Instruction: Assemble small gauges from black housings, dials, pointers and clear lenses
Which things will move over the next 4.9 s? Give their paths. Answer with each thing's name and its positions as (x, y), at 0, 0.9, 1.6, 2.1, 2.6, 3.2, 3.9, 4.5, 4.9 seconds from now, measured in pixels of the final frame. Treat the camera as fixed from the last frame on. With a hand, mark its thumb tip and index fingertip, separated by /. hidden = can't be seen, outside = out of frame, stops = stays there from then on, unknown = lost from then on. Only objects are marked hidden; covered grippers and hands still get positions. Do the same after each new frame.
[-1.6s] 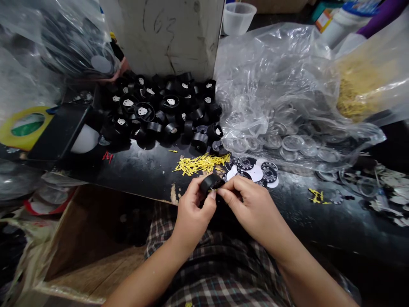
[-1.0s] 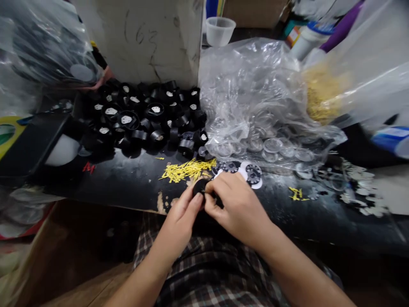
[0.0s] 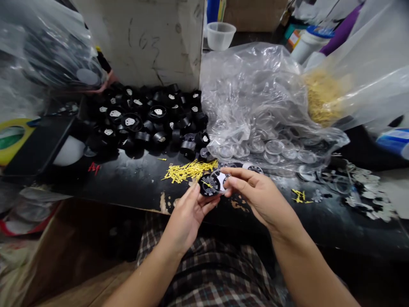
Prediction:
black round gauge housing: (209, 185) (213, 185) (216, 185) (214, 187) (211, 187) (205, 187) (210, 189) (232, 202) (222, 206)
yellow pointer: (208, 184) (212, 185) (216, 185) (214, 187) (210, 187) (204, 187) (209, 189) hidden hidden
clear round lens: (219, 182) (318, 251) hidden hidden hidden hidden hidden hidden hidden
clear round lens: hidden hidden hidden hidden hidden (260, 142) (237, 181) (235, 208) (224, 210)
left hand: (199, 182)/(211, 180) (204, 182)/(215, 181) (211, 182)/(220, 182) (208, 183)/(215, 180) (203, 185)/(209, 178) (195, 183)/(203, 177) (198, 186)/(212, 180) (236, 210)/(234, 186) (229, 215)/(228, 191)
right hand: (227, 179)/(219, 170) (323, 247)/(309, 238) unknown

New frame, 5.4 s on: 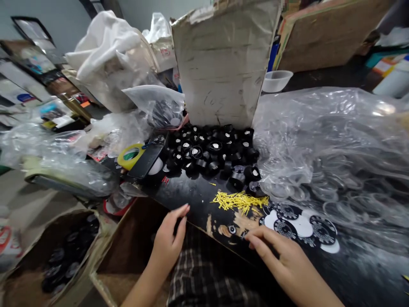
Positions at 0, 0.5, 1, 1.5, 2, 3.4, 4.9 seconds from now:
black round gauge housing: hidden hidden (251, 243) (255, 231) (246, 223) (266, 234) (252, 219)
black printed dial: hidden hidden hidden (279, 218) (277, 215) (270, 238) (252, 219)
left hand: (182, 219)/(183, 205) (195, 166)/(187, 159) (259, 250)/(257, 226) (249, 223)/(251, 212) (236, 211)/(249, 212) (271, 244)/(271, 226) (256, 224)/(255, 212)
right hand: (252, 238)/(249, 247) (260, 245)/(252, 246) (303, 239)/(285, 224) (288, 229)/(285, 214) (275, 217)/(277, 205) (274, 234)/(276, 230) (262, 227)/(261, 235)

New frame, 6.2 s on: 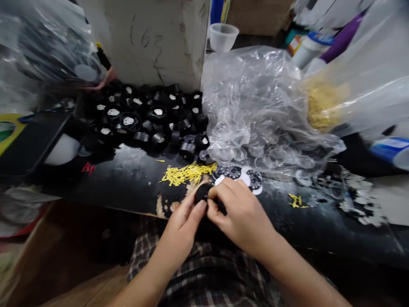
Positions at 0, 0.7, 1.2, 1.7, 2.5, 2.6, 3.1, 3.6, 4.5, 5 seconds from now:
black round gauge housing: (204, 194) (205, 190) (205, 191) (216, 204) hidden hidden hidden hidden hidden hidden
yellow pointer: hidden (206, 190) (204, 190) (217, 205) hidden hidden hidden hidden hidden hidden
clear round lens: hidden (244, 147) (227, 178) (218, 208) hidden hidden hidden hidden hidden hidden
black round gauge housing: hidden hidden hidden hidden hidden hidden (162, 165) (188, 196) (210, 200) (179, 201)
black printed dial: hidden hidden hidden hidden hidden hidden hidden hidden (213, 202) (179, 201)
left hand: (204, 200)/(205, 185) (200, 193)/(203, 181) (197, 188)/(206, 182) (220, 207)/(220, 186) (138, 186)/(142, 171) (154, 154)/(153, 141) (163, 160)/(155, 157) (180, 187)/(192, 183) (211, 206)/(211, 187) (180, 199)/(182, 190)
right hand: (212, 197)/(210, 204) (248, 154)/(241, 148) (235, 175)/(227, 167) (221, 181)/(216, 195) (193, 203)/(193, 213) (199, 205)/(198, 215) (232, 177)/(233, 166) (236, 188)/(226, 177) (219, 197)/(222, 195) (204, 182)/(201, 181)

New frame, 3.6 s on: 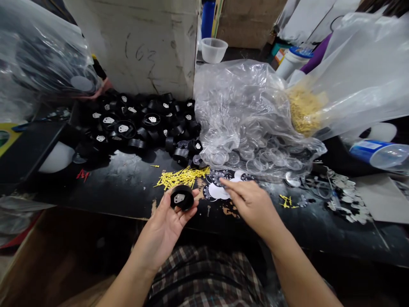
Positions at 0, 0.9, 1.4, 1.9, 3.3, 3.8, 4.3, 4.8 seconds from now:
black round gauge housing: (181, 199) (203, 202) (174, 204) (177, 202) (192, 196) (195, 196) (198, 198) (193, 202)
black printed dial: hidden (206, 204) (174, 204) (178, 202) (193, 196) (195, 196) (198, 198) (194, 202)
left hand: (174, 190)/(186, 186) (204, 208)/(204, 190) (174, 202)/(177, 194) (175, 202)/(179, 191) (193, 194)/(196, 186) (197, 194)/(198, 185) (195, 197)/(198, 188) (189, 200)/(191, 185)
right hand: (228, 190)/(220, 179) (211, 200)/(214, 197) (198, 185)/(196, 185) (194, 194)/(195, 198) (307, 188)/(307, 193) (268, 209)/(265, 197) (243, 194)/(239, 184) (214, 201)/(215, 207)

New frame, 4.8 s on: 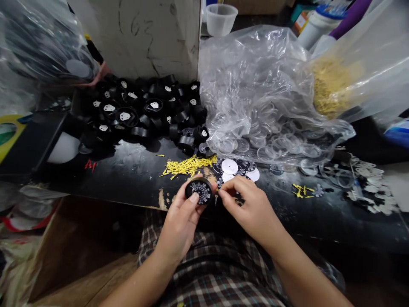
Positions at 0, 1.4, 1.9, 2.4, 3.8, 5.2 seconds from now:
black round gauge housing: (199, 192) (209, 193) (210, 189) (220, 190) (215, 185) (218, 186)
black printed dial: (199, 192) (210, 194) (212, 190) (221, 190) (215, 186) (218, 186)
yellow pointer: hidden (211, 198) (216, 189) (221, 189) (216, 184) (218, 186)
left hand: (194, 190)/(196, 174) (213, 199)/(214, 185) (209, 193)/(208, 183) (215, 189)/(217, 180) (211, 186)/(220, 182) (213, 184)/(215, 175)
right hand: (221, 191)/(222, 197) (219, 202)/(222, 210) (225, 192)/(223, 198) (272, 155)/(270, 149) (239, 181)/(231, 173) (289, 147)/(277, 138)

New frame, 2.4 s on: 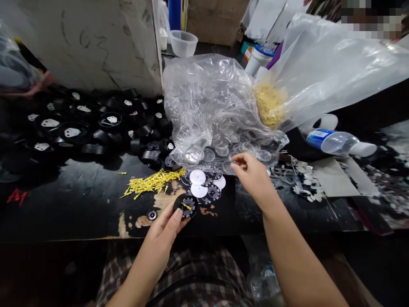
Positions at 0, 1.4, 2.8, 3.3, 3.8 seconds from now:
clear round lens: hidden hidden (237, 155) (245, 164) (243, 170)
left hand: (179, 207)/(183, 196) (175, 204)/(185, 198) (177, 201)/(182, 191) (180, 201)/(185, 192) (182, 199)/(186, 190)
right hand: (232, 165)/(231, 159) (198, 197)/(192, 189) (246, 157)/(236, 149) (254, 160)/(243, 159) (251, 169)/(239, 164)

